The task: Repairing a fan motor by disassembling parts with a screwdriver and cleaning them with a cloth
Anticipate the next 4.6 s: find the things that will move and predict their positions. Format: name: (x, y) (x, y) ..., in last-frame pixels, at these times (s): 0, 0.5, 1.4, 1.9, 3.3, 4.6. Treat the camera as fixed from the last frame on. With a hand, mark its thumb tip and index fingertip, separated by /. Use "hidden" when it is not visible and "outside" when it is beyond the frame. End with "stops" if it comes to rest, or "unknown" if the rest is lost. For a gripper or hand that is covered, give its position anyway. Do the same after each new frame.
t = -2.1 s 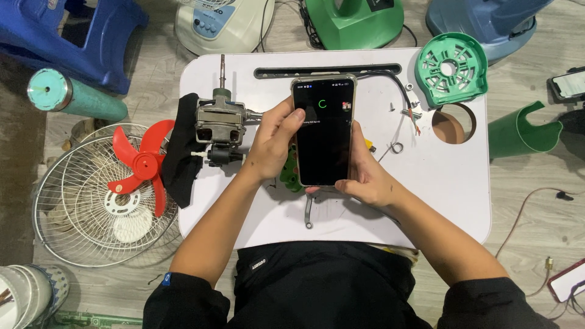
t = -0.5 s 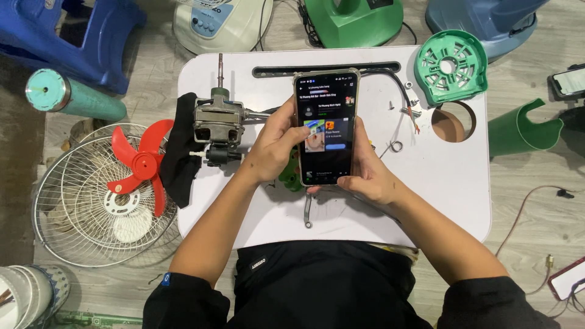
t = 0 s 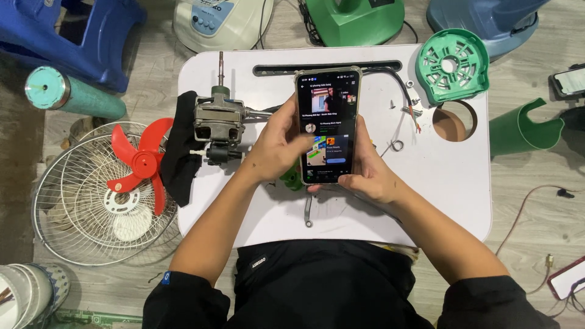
black smartphone in clear case: (328, 126) (327, 127) (385, 172) (411, 185) (424, 201) (478, 222)
green plastic fan neck joint: (292, 175) (292, 175) (292, 175) (292, 175) (292, 175) (275, 172)
left hand: (310, 140)/(323, 102) (305, 116)/(325, 97) (371, 169)/(378, 118) (387, 169)/(407, 113) (418, 220)/(416, 156) (282, 194)/(257, 156)
right hand: (335, 184)/(341, 108) (335, 184)/(340, 106) (388, 222)/(411, 151) (406, 230)/(442, 169) (387, 251)/(442, 186) (452, 226)/(481, 237)

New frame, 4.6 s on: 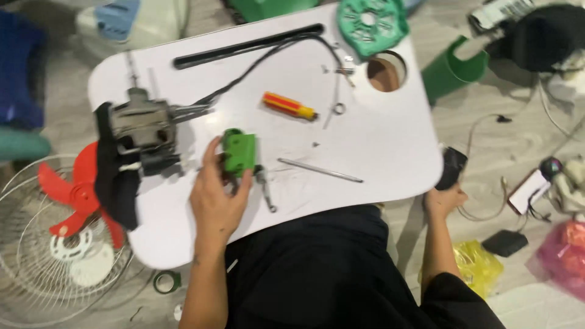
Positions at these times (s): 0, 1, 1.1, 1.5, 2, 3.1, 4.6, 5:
black smartphone in clear case: (449, 169) (462, 160) (461, 160) (457, 158) (453, 162) (428, 194) stops
green plastic fan neck joint: (239, 153) (254, 145) (254, 147) (260, 150) (252, 152) (251, 157) (267, 161) (264, 163)
metal link arm: (266, 190) (266, 190) (266, 190) (264, 192) (275, 180) (283, 180) (297, 194) (297, 182)
left hand: (251, 174)/(215, 139) (252, 171)/(228, 129) (251, 171)/(227, 130) (252, 172)/(242, 139) (249, 175)/(238, 147) (255, 182)/(238, 154) (282, 184)/(265, 167) (282, 187)/(263, 167)
right hand: (427, 178)/(454, 183) (425, 177)/(449, 166) (426, 177)/(452, 165) (424, 177)/(449, 163) (427, 177)/(454, 163) (452, 170)/(483, 165) (299, 178)/(296, 181) (301, 179)/(302, 173)

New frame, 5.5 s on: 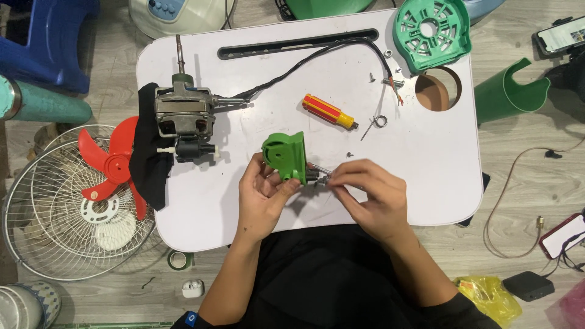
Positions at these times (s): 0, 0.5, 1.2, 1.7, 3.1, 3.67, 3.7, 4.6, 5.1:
green plastic fan neck joint: (285, 157) (272, 151) (273, 146) (272, 146) (254, 154) stops
metal link arm: (324, 181) (346, 177) hidden hidden (435, 169) stops
black cloth: (148, 154) (148, 154) (148, 154) (148, 154) (148, 154) (150, 149) (149, 147) (328, 221) (330, 199)
left hand: (297, 177)/(285, 159) (277, 168)/(261, 151) (274, 161)/(249, 132) (273, 162)/(253, 135) (262, 171)/(236, 143) (139, 165)/(127, 154) (136, 165)/(130, 158) (315, 240)/(314, 232) (317, 225)/(314, 207)
right hand: (326, 180)/(328, 184) (347, 162)/(355, 154) (365, 155)/(360, 149) (387, 158)/(385, 154) (361, 177)/(358, 172) (346, 185)/(342, 178) (343, 187)/(338, 180) (339, 249)/(333, 232) (359, 196)/(354, 218)

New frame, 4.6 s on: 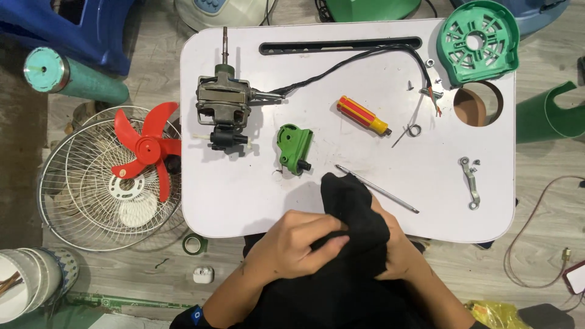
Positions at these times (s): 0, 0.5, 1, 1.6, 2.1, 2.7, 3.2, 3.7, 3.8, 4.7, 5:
black cloth: (353, 224) (356, 202) (364, 209) (355, 198) (317, 229) (316, 187) (323, 206) (324, 203) (321, 202) (305, 195) (303, 196)
left hand: (345, 239)/(343, 231) (347, 225)/(344, 207) (337, 205)/(346, 158) (326, 205)/(325, 169) (269, 232)/(262, 195) (250, 151)/(257, 148) (284, 245)/(291, 235) (277, 193)/(269, 170) (279, 191)/(272, 173) (254, 203)/(256, 203) (252, 212)/(257, 213)
right hand: (365, 252)/(358, 235) (387, 202)/(379, 224) (391, 207)/(377, 201) (383, 206)/(384, 192) (364, 227)/(371, 232) (368, 163)/(359, 158) (390, 206)/(354, 216) (363, 233)/(356, 196) (357, 196)/(355, 168) (352, 201)/(349, 202) (353, 210)/(348, 209)

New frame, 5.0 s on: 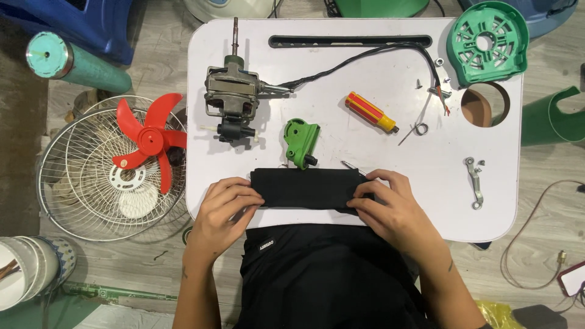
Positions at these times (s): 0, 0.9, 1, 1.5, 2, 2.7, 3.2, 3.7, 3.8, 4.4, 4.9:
green plastic fan neck joint: (302, 143) (302, 143) (302, 143) (303, 143) (315, 174) (329, 191) stops
black cloth: (307, 189) (349, 218) (367, 203) (403, 195) (392, 193) (343, 192) (344, 194) (374, 183) (372, 184) (353, 204) (349, 209)
left hand: (256, 204)/(261, 205) (337, 182)/(346, 172) (305, 164)/(315, 141) (305, 176)/(316, 126) (322, 207)/(330, 150) (327, 218)/(344, 169) (326, 218)/(349, 173) (317, 223)/(338, 171) (316, 222)/(334, 175) (323, 217)/(335, 183) (324, 211)/(336, 183)
right hand: (357, 205)/(352, 204) (357, 224)/(377, 230) (376, 212)/(397, 229) (391, 197)/(397, 173) (398, 198)/(408, 174) (345, 208)/(327, 192) (344, 210)/(327, 194) (374, 196)/(354, 183) (372, 201)/(351, 188) (352, 221)/(335, 204) (346, 212)/(335, 201)

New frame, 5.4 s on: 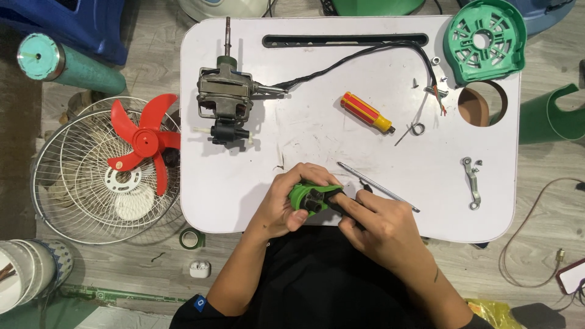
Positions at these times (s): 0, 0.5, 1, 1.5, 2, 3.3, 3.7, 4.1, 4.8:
green plastic fan neck joint: (314, 196) (314, 199) (315, 195) (309, 189) (312, 188) (280, 158) (280, 158) (281, 158) (321, 190)
black cloth: (343, 203) (345, 207) (347, 210) (354, 216) (350, 201) (362, 206) (367, 204) (363, 207) (360, 205)
left hand: (307, 211)/(324, 186) (316, 225)/(325, 188) (324, 218)/(326, 181) (329, 222)/(324, 167) (341, 215)/(324, 155) (364, 202)/(359, 153) (273, 177)/(267, 154) (295, 182)/(261, 136) (338, 222)/(316, 163)
right hand: (351, 207)/(335, 198) (346, 208)/(332, 200) (344, 208)/(334, 194) (367, 193)/(351, 184) (342, 205)/(338, 186) (373, 179)/(359, 161) (388, 189)/(377, 169) (376, 194)/(370, 177) (356, 206)/(347, 190)

